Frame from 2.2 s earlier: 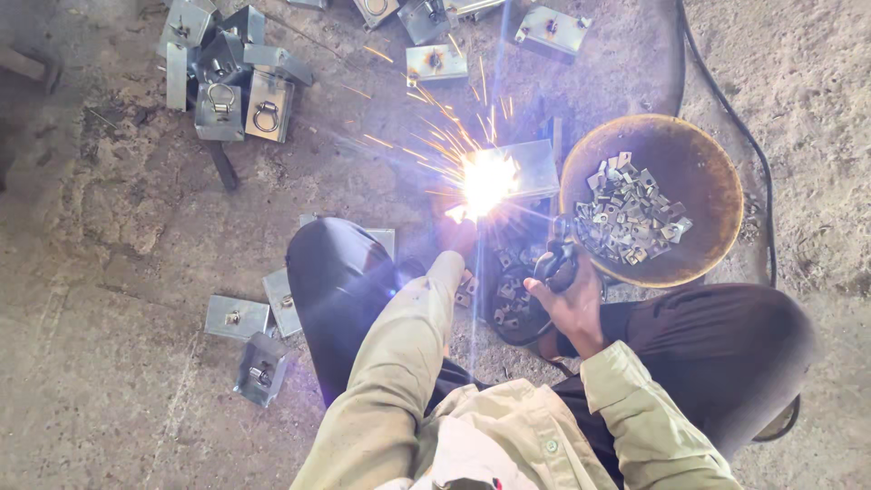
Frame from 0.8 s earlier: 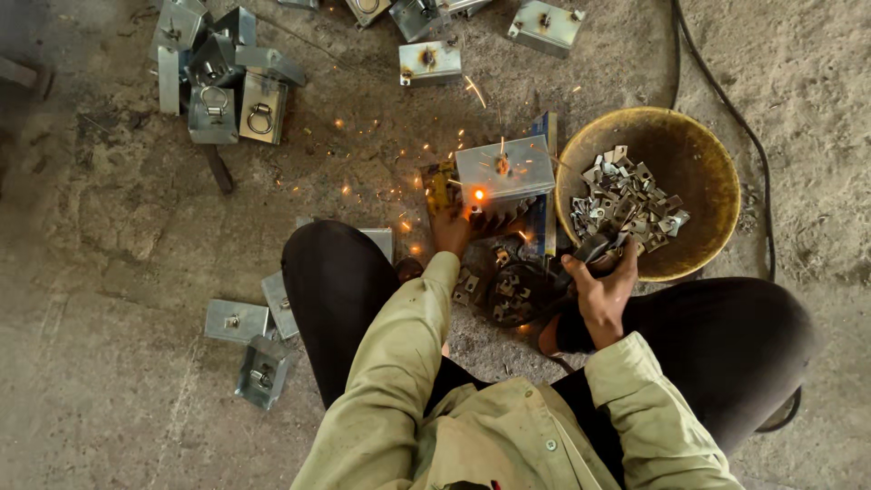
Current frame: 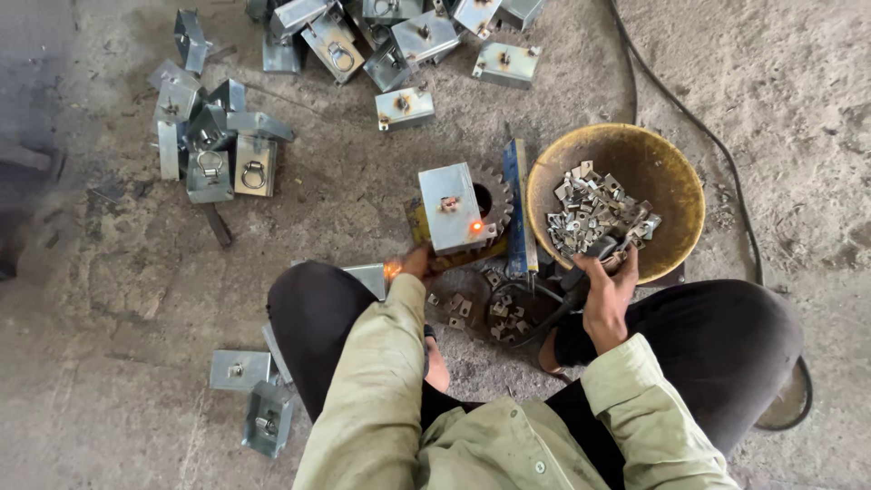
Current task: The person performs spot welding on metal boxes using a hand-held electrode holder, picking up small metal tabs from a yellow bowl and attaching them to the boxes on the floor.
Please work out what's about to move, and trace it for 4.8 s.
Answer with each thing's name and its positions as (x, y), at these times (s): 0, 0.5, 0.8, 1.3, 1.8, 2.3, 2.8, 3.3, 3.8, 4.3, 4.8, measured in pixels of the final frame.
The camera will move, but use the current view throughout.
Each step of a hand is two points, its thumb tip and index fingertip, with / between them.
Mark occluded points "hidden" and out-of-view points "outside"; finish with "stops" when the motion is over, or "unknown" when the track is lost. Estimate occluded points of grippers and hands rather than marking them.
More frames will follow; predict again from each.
black electrode holder with welding rod: (596, 256) (555, 276) (551, 277) (539, 274) (538, 276) (546, 268) (591, 258) (598, 255) (570, 252) (560, 257) (551, 248)
galvanized metal box: (450, 207) (470, 191) (455, 194) (454, 195) (457, 193) (461, 190) (463, 190) (486, 199) stops
small metal tab: hidden hidden hidden hidden hidden hidden hidden (486, 241) (462, 232) (441, 230) (444, 229)
left hand: (434, 236)/(436, 235) (461, 233)/(455, 221) (449, 235)/(442, 224) (458, 234)/(460, 231) (457, 231)/(450, 218) (454, 229)/(450, 221) (486, 225)/(483, 220) (496, 250)/(500, 227) (458, 238)/(450, 236) (443, 230)/(437, 228) (442, 232)/(425, 219)
right hand: (580, 257)/(603, 237) (535, 295)/(572, 251) (530, 296)/(567, 251) (524, 296)/(552, 250) (523, 299)/(552, 248) (527, 291)/(559, 246) (564, 266)/(599, 241) (578, 262)/(612, 231) (546, 265)/(573, 238) (537, 272)/(571, 241) (529, 262)/(570, 226)

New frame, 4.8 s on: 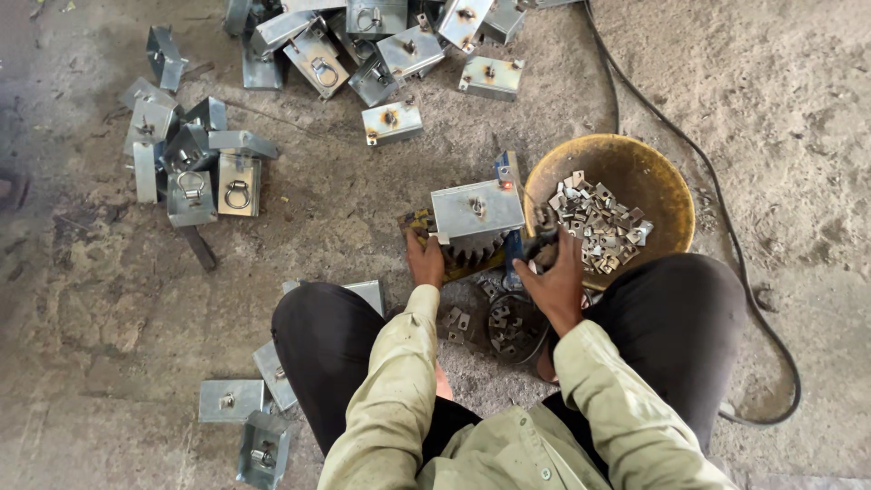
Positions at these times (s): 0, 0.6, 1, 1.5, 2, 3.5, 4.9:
black electrode holder with welding rod: (539, 249) (540, 260) (526, 273) (517, 278) (514, 277) (531, 264) (554, 259)
galvanized metal box: (478, 210) (478, 210) (478, 210) (478, 210) (478, 210) (478, 210) (455, 193)
left hand: (432, 238)/(415, 226) (437, 231)/(430, 230) (445, 238)/(441, 245) (445, 236)/(443, 237) (445, 236)/(444, 237) (448, 239)/(443, 242) (438, 230)/(439, 221)
right hand: (518, 264)/(557, 227) (515, 277)/(562, 239) (504, 294)/(536, 252) (499, 300)/(529, 258) (498, 300)/(526, 259) (515, 281)/(534, 255) (533, 272)/(578, 237)

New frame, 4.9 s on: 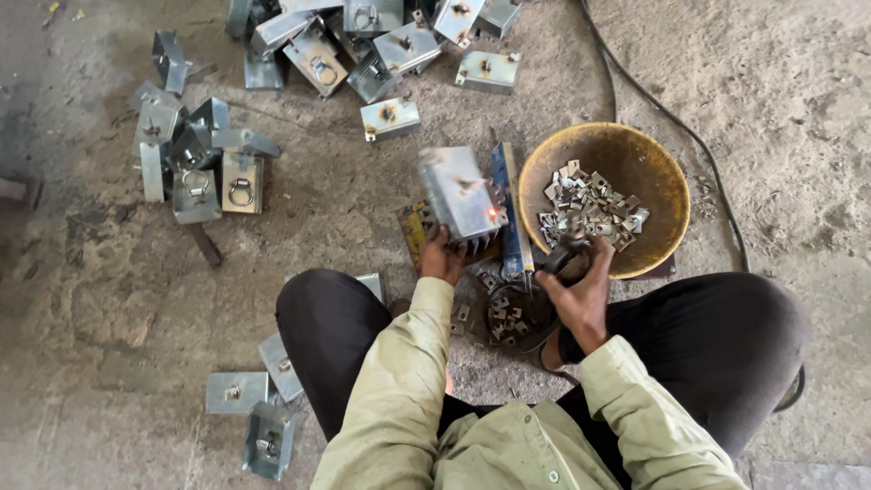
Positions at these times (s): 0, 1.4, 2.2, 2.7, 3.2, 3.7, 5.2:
black electrode holder with welding rod: (562, 260) (532, 266) (535, 268) (597, 260) (596, 265) (578, 261) (588, 256)
galvanized metal box: (461, 192) (455, 192) (453, 199) (445, 211) outside hidden hidden
galvanized metal box: (268, 442) (268, 442) (268, 442) (268, 442) (268, 442) (268, 442) (432, 167)
left hand: (446, 228)/(447, 219) (445, 233)/(436, 224) (445, 233)/(446, 232) (459, 227)/(455, 224) outside (339, 406)/(321, 409) (381, 171)/(393, 169)
right hand: (540, 273)/(587, 238) (520, 284)/(546, 238) (523, 285)/(548, 242) (576, 259)/(627, 235) (578, 270)/(617, 242) (562, 263)/(589, 233) (579, 254)/(620, 227)

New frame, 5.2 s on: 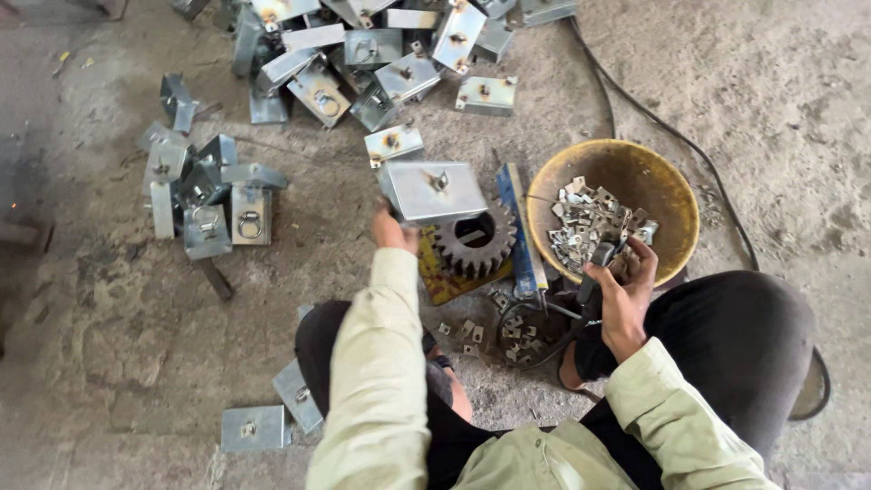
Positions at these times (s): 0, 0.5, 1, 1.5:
black electrode holder with welding rod: (599, 269) (637, 248) (741, 247) (747, 239)
galvanized metal box: (433, 192) (473, 218) (482, 204) (482, 204)
left hand: (382, 199)/(393, 196) (426, 223)/(423, 225) (577, 249)/(583, 237) (579, 249)/(588, 232)
right hand: (590, 268)/(628, 238) (630, 251)/(663, 231) (739, 246)/(761, 231) (746, 242)/(764, 230)

